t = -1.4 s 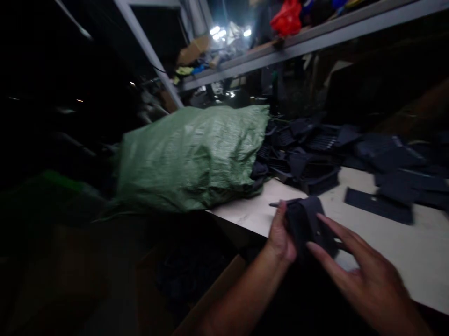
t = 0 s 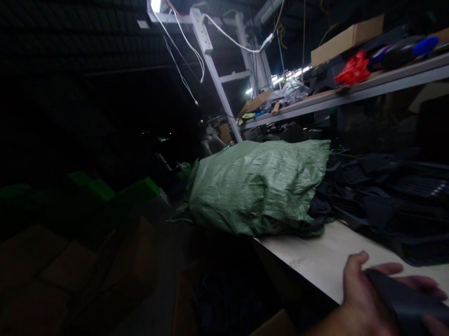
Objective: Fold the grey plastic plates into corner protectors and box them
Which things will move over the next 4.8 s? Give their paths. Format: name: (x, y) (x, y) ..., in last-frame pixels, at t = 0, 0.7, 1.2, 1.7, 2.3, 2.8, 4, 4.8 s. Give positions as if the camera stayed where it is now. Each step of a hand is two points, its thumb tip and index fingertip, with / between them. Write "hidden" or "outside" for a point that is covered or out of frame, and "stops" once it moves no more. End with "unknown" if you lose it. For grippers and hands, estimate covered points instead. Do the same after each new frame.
grey plastic corner protector: (410, 303) outside outside (409, 311) outside outside outside outside
left hand: (370, 262)/(410, 276) outside (428, 327)/outside (370, 286)/(374, 296) (388, 288)/(432, 326) (409, 311)/(415, 317) (427, 335)/outside (373, 284)/(404, 315)

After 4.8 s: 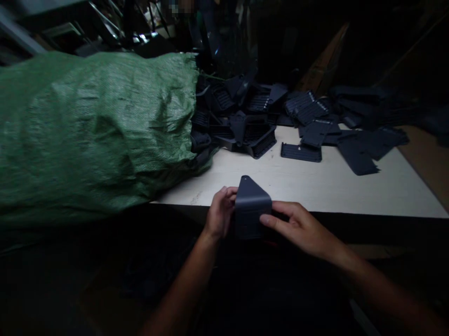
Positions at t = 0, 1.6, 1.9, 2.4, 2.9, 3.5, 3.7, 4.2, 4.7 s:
ribbed grey plastic bracket: (260, 141) (257, 142) (248, 142) (251, 145) (255, 144) (247, 155) (241, 168) (210, 174) (209, 200)
left hand: (228, 187)/(244, 195) (172, 223)/(174, 216) (200, 195)/(208, 190) (164, 154)/(170, 154) (176, 161)/(181, 164) (217, 200)/(223, 213) (225, 194)/(233, 205) (209, 167)/(216, 162) (202, 183)/(231, 188)
right hand: (260, 217)/(250, 210) (258, 149)/(261, 133) (249, 157)/(247, 148) (252, 163)/(250, 152) (257, 157)/(253, 150) (263, 161)/(255, 155) (255, 168)/(251, 165) (247, 172)/(248, 170) (259, 158)/(254, 148)

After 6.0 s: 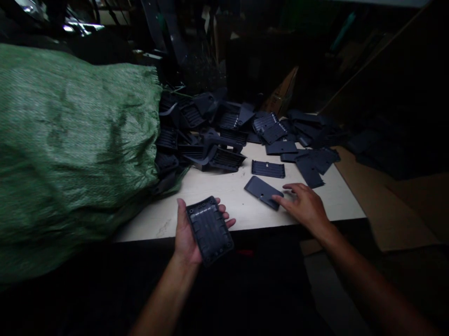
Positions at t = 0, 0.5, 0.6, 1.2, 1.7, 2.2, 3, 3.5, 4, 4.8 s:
ribbed grey plastic bracket: (210, 230) (213, 216) (211, 214) (205, 208) (202, 207) (212, 201) (216, 214) (208, 214) hidden hidden
grey plastic keyhole plate: (264, 192) (245, 202) (227, 207) (218, 210) (217, 209) (226, 226) (228, 226) (229, 229) (233, 224) (231, 206)
left hand: (182, 199)/(216, 201) (185, 192)/(215, 190) (188, 189)/(219, 188) (193, 187)/(224, 190) (193, 186)/(222, 187) (199, 187)/(223, 182) (204, 183)/(208, 195) (201, 182)/(203, 186) (216, 203)/(205, 220) (204, 199)/(211, 205)
right hand: (274, 196)/(281, 188) (246, 210)/(245, 190) (231, 224)/(232, 195) (215, 231)/(216, 203) (212, 231)/(214, 203) (222, 202)/(216, 200) (217, 237)/(222, 217) (243, 209)/(241, 219) (227, 197)/(239, 214) (232, 210)/(223, 206)

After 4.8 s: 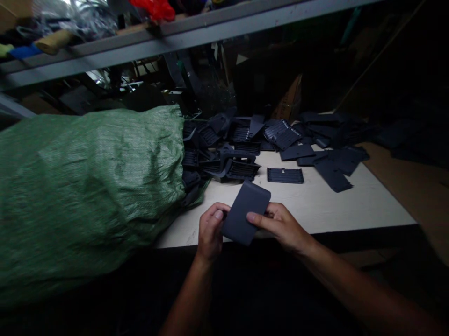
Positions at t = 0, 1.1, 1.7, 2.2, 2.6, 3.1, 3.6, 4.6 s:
ribbed grey plastic bracket: hidden (241, 216) (230, 216) (232, 217) (237, 212) (243, 207) (249, 202) (262, 220)
grey plastic keyhole plate: (246, 213) (251, 230) (238, 231) (242, 234) (263, 231) (247, 206) (251, 231) (274, 236)
left hand: (223, 208)/(230, 213) (238, 200)/(241, 203) (225, 200)/(229, 203) (227, 201)/(230, 203) (235, 209)/(237, 213) (227, 203)/(229, 213) (233, 200)/(247, 207) unknown
right hand: (247, 216)/(240, 214) (243, 242)/(241, 225) (251, 233)/(243, 228) (254, 229)/(245, 227) (268, 216)/(269, 231) (287, 196)/(283, 198) (258, 242)/(261, 248) (274, 243)/(263, 217)

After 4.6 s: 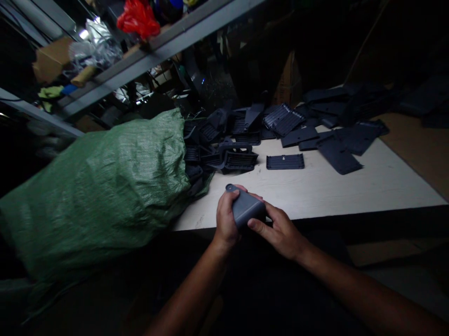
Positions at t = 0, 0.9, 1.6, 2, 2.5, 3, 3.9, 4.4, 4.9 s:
ribbed grey plastic bracket: (239, 161) (239, 161) (231, 150) (232, 150) (237, 150) (212, 182) (224, 256) (256, 261) (243, 239)
grey plastic keyhole plate: (340, 157) (340, 157) (340, 157) (337, 152) (317, 160) (327, 159) (316, 170) (304, 181) (259, 233)
right hand: (249, 220)/(245, 200) (285, 189)/(279, 194) (284, 197)/(281, 204) (324, 169)/(327, 158) (332, 172)/(333, 160) (352, 168)/(351, 152) (324, 189)/(323, 175) (308, 210)/(306, 191) (254, 269)/(249, 240)

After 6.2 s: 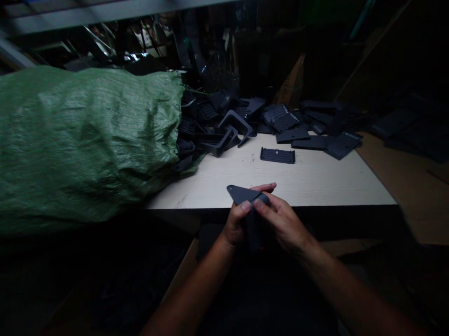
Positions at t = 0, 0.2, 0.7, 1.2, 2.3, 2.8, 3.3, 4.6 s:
ribbed grey plastic bracket: (243, 198) (241, 211) (248, 219) hidden hidden (245, 211) (235, 211) hidden
grey plastic keyhole plate: (258, 219) (255, 224) (260, 231) (262, 236) (254, 191) (251, 224) (242, 224) (233, 191)
left hand: (247, 197)/(264, 186) (230, 182)/(241, 184) (254, 196)/(254, 210) (254, 196)/(240, 218) (233, 188)/(235, 197) (249, 194)/(249, 193) (236, 192)/(234, 188) (214, 173)/(227, 181)
right hand: (256, 202)/(247, 198) (249, 223)/(247, 216) (253, 233)/(256, 228) (266, 212)/(265, 221) (261, 195)/(253, 202) (248, 231)/(246, 231) (246, 228)/(243, 227) (238, 191)/(237, 200)

